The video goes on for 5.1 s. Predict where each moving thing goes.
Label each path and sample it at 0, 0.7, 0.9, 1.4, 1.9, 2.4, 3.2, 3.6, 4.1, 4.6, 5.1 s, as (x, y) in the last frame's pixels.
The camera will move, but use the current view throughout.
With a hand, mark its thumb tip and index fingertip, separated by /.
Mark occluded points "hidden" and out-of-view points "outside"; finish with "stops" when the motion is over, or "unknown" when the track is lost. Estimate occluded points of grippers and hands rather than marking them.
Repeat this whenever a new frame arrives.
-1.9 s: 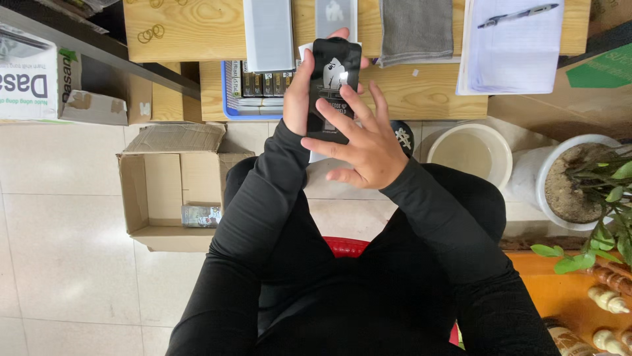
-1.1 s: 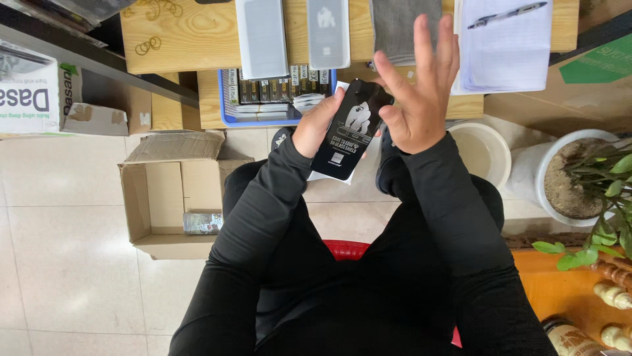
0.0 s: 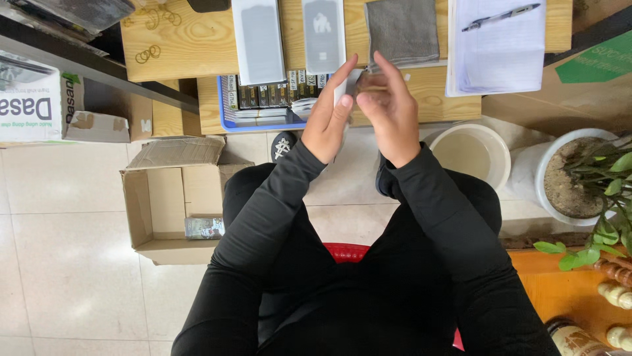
black glass screen protector: (371, 89) (385, 89) (391, 91) (392, 92) (392, 88) (394, 85) (412, 71) (423, 64) (391, 76) (358, 90) (354, 104)
white translucent sleeve: (344, 104) (321, 97) (313, 97) (332, 111) (330, 107) (343, 99) (342, 82) (347, 84) (347, 85) (356, 99) (353, 101)
left hand: (348, 101)/(352, 64) (293, 73)/(309, 44) (290, 66)/(281, 98) (322, 76)/(322, 87) (317, 74)/(313, 82) (331, 83)/(333, 76) (340, 91)/(332, 85) (342, 93)/(339, 96) (358, 100)/(355, 93) (361, 100)/(356, 98) (336, 89)/(337, 72)
right hand: (362, 101)/(377, 62) (406, 79)/(369, 58) (418, 86)/(378, 63) (424, 83)/(382, 79) (421, 78)/(386, 71) (426, 79)/(394, 63) (437, 74)/(430, 37) (449, 63)/(478, 23) (395, 77)/(447, 38) (358, 106)/(375, 64) (377, 92)/(382, 103)

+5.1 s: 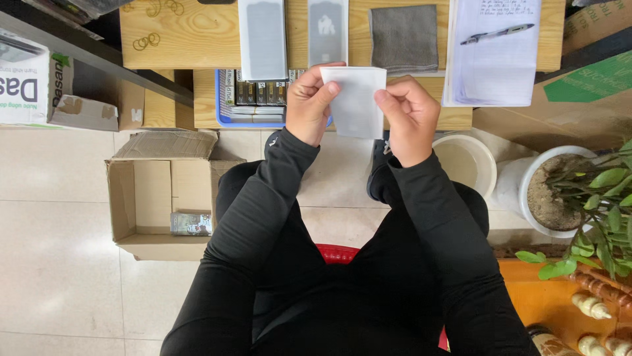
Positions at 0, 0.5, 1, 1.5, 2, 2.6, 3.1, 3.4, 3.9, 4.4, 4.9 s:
black glass screen protector: (355, 106) (342, 77) (337, 80) (381, 117) (381, 134) (334, 76) (380, 119) (360, 133) (331, 108) (368, 108) (333, 82)
white translucent sleeve: (355, 102) (341, 72) (337, 76) (382, 113) (383, 132) (334, 71) (381, 115) (360, 130) (330, 104) (370, 104) (334, 78)
left hand: (339, 89)/(341, 72) (335, 72)/(333, 80) (319, 78)/(324, 92) (374, 115)/(356, 128) (378, 135)/(361, 136) (316, 70)/(317, 86) (379, 121)/(367, 124) (339, 83)/(348, 103) (286, 50)/(313, 60) (363, 118)/(364, 110) (330, 90)/(324, 69)
right hand: (380, 95)/(383, 106) (345, 119)/(340, 116) (327, 116)/(328, 136) (422, 71)/(404, 91) (392, 80)/(416, 112) (332, 125)/(332, 143) (408, 77)/(396, 87) (378, 91)/(375, 104) (344, 115)/(364, 132) (409, 71)/(403, 79) (431, 63)/(423, 71)

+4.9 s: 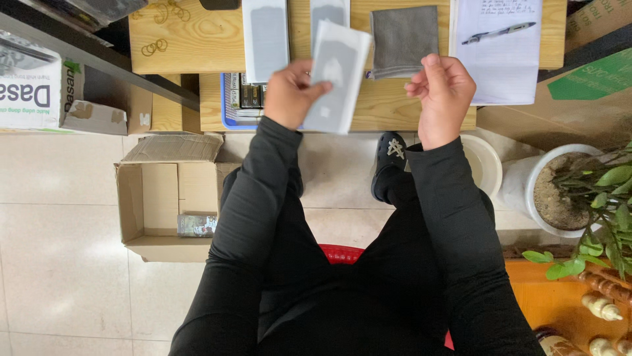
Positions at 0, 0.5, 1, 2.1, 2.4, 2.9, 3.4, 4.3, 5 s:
black glass screen protector: (335, 82) (264, 38) stops
white translucent sleeve: (336, 78) (264, 35) stops
black glass screen protector: (329, 17) (329, 17) (329, 17) (337, 42) (348, 69) (367, 63) (347, 80) (358, 48) (453, 95)
white translucent sleeve: (329, 15) (329, 15) (329, 15) (337, 39) (348, 66) (366, 57) (346, 75) (359, 77) (426, 138)
left hand: (332, 90)/(326, 69) (256, 36)/(234, 19) (279, 52)/(256, 34) (323, 76)/(313, 82) (337, 101)/(334, 100) (325, 63)/(350, 57) (352, 74)/(347, 84) (342, 79)/(349, 75) (389, 156)/(406, 139)
right hand: (431, 61)/(424, 69) (393, 80)/(393, 92) (383, 88)/(382, 96) (380, 89)/(377, 95) (369, 100)/(375, 98) (354, 98)/(352, 112) (332, 125)/(335, 139) (340, 120)/(337, 120) (451, 87)/(404, 50)

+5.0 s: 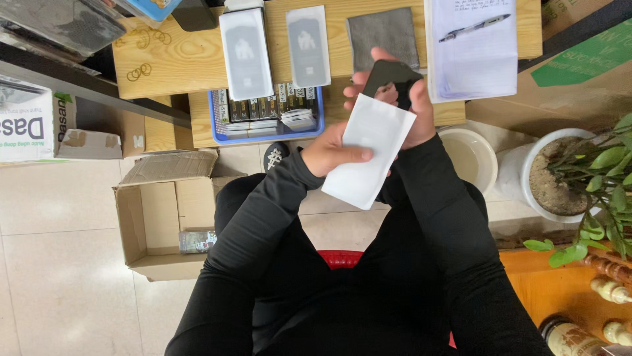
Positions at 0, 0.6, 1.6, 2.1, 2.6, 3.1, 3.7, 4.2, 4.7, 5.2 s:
black glass screen protector: (380, 112) (402, 93) (336, 122) (329, 117) (298, 101) (289, 100) (327, 124) (305, 113) (333, 134) (299, 104)
white translucent sleeve: (368, 151) (363, 154) (336, 119) (325, 112) (290, 93) (283, 93) (322, 117) (302, 106) (333, 127) (294, 98)
left hand: (371, 161)/(387, 143) (353, 132)/(374, 137) (313, 94)/(357, 94) (309, 89)/(348, 89) (271, 74)/(316, 70) (264, 72)/(305, 64) (312, 93)/(349, 101) (284, 78)/(324, 79) (323, 97)/(356, 120) (272, 72)/(320, 75)
right hand: (421, 90)/(375, 58) (455, 58)/(413, 38) (375, 94)/(364, 63) (347, 113)/(345, 70) (312, 170)/(290, 134) (315, 177)/(290, 142) (357, 119)/(353, 71) (323, 163)/(299, 129) (363, 127)/(337, 88) (316, 187)/(290, 152)

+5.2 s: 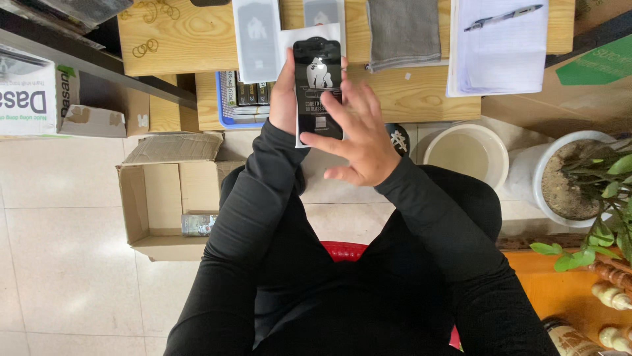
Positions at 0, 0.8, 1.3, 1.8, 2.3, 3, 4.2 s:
black glass screen protector: (319, 91) (353, 123) (354, 121) (347, 112) (342, 107) (290, 75) (288, 70)
white translucent sleeve: (314, 84) (349, 115) (351, 114) (341, 104) (335, 99) (280, 62) (283, 66)
left hand: (289, 54)/(339, 60) (343, 85)/(375, 87) (341, 87)/(359, 75) (322, 75)/(366, 76) (312, 70)/(352, 69) (249, 45)/(295, 30) (240, 49)/(283, 32)
right hand: (328, 180)/(303, 142) (369, 126)/(345, 82) (366, 125)/(346, 76) (383, 107)/(369, 56) (374, 109)/(363, 57) (348, 147)/(322, 112) (348, 140)/(333, 96)

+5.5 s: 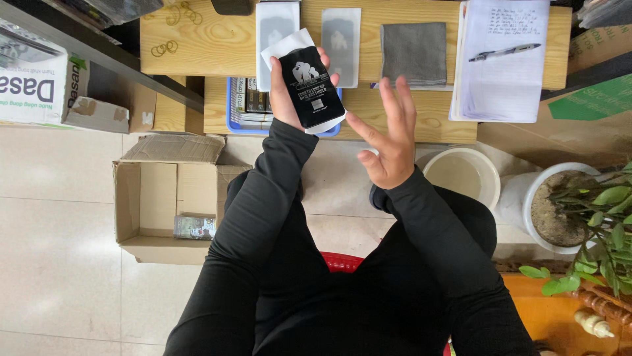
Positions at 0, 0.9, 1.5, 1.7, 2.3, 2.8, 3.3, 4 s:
black glass screen protector: (310, 86) (331, 94) (378, 143) (349, 104) (372, 128) (349, 102) (345, 100) (369, 130)
white translucent sleeve: (303, 81) (315, 86) (367, 123) (335, 89) (358, 110) (340, 87) (336, 80) (366, 117)
left hand: (274, 61)/(314, 52) (301, 57)/(327, 60) (390, 139)/(393, 92) (344, 82)/(353, 73) (370, 112)/(380, 78) (333, 75)/(370, 77) (323, 73)/(364, 69) (360, 102)/(381, 122)
right hand: (367, 163)/(347, 119) (359, 182)/(326, 146) (423, 130)/(390, 90) (376, 169)/(355, 122) (389, 143)/(366, 106) (358, 173)/(343, 123) (341, 185)/(314, 151) (382, 147)/(361, 103)

